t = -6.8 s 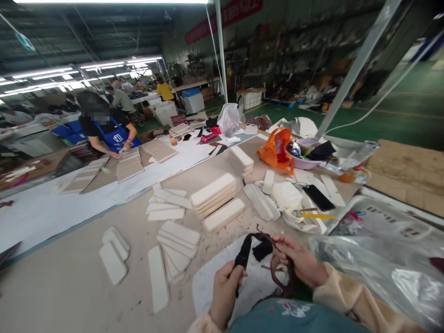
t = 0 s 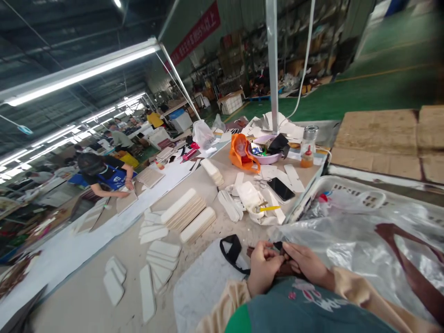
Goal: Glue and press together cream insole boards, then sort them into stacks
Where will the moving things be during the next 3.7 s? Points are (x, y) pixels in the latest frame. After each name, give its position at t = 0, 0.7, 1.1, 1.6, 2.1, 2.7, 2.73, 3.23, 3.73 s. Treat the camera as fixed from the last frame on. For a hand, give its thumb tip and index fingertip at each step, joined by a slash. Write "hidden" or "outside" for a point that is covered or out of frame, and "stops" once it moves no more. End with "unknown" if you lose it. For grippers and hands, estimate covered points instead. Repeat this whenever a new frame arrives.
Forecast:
brown fabric strap: (284, 265) (281, 267) (279, 268) (277, 263) (272, 266) (275, 268) (274, 268) (270, 266) (275, 266)
left hand: (283, 257)/(274, 248) (279, 257)/(279, 252) (272, 256)/(275, 258) (268, 260)/(271, 260) (267, 253)/(267, 252) (268, 255)/(268, 262) (267, 255)/(267, 262) (266, 257)/(264, 266) unknown
right hand: (283, 243)/(285, 258) (275, 245)/(274, 252) (278, 250)/(276, 259) (275, 255)/(270, 249) (275, 252)/(275, 254) (275, 261)/(281, 264) (275, 261)/(280, 264) (281, 265)/(279, 264) (284, 269)/(278, 255)

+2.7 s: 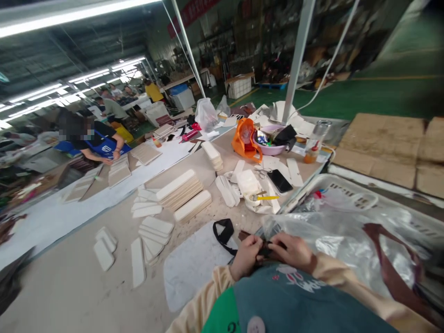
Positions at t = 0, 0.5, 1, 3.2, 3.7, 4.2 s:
black fabric strap: (223, 232) (225, 231) (224, 231) (159, 287) (157, 298) (171, 290)
brown fabric strap: (268, 252) (264, 249) (269, 250) (225, 243) (230, 232) (224, 231)
right hand: (269, 245)/(273, 249) (275, 250)/(272, 248) (277, 253)/(273, 240) (219, 236)/(223, 237) (243, 219)/(240, 221) (244, 222)/(238, 214)

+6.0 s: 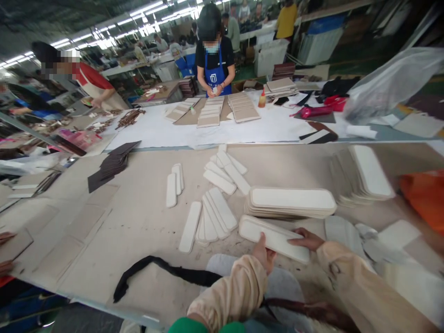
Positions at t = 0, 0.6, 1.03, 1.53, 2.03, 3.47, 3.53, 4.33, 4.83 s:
stack of cream insole boards: (274, 239) (255, 257) (237, 272) (250, 311) outside outside outside outside outside
left hand: (262, 233)/(268, 235) (242, 240)/(258, 243) (216, 251)/(236, 257) (217, 269)/(262, 284) unknown
right hand: (289, 241)/(290, 236) (263, 278)/(272, 261) (248, 324)/(250, 284) outside/(277, 316) unknown

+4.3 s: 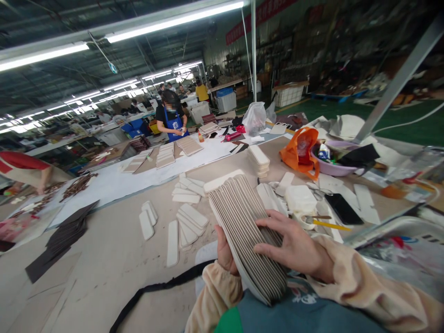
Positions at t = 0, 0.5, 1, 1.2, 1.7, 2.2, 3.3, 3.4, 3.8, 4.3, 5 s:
stack of cream insole boards: (247, 239) (245, 238) (242, 238) (240, 238) (238, 240) (238, 241) (238, 254) (233, 257) (167, 297) (172, 280) (191, 266)
single cream insole board: (195, 216) (195, 216) (195, 216) (195, 216) (195, 216) (195, 216) (195, 216) (195, 216) (195, 216) (195, 216) (192, 235)
right hand: (256, 247)/(255, 224) (259, 239)/(251, 216) (253, 247)/(248, 238) (247, 259)/(249, 240) (246, 261)/(249, 245) (247, 261)/(249, 246) (247, 258)/(235, 226) (241, 260)/(230, 228) (207, 229)/(206, 223) unknown

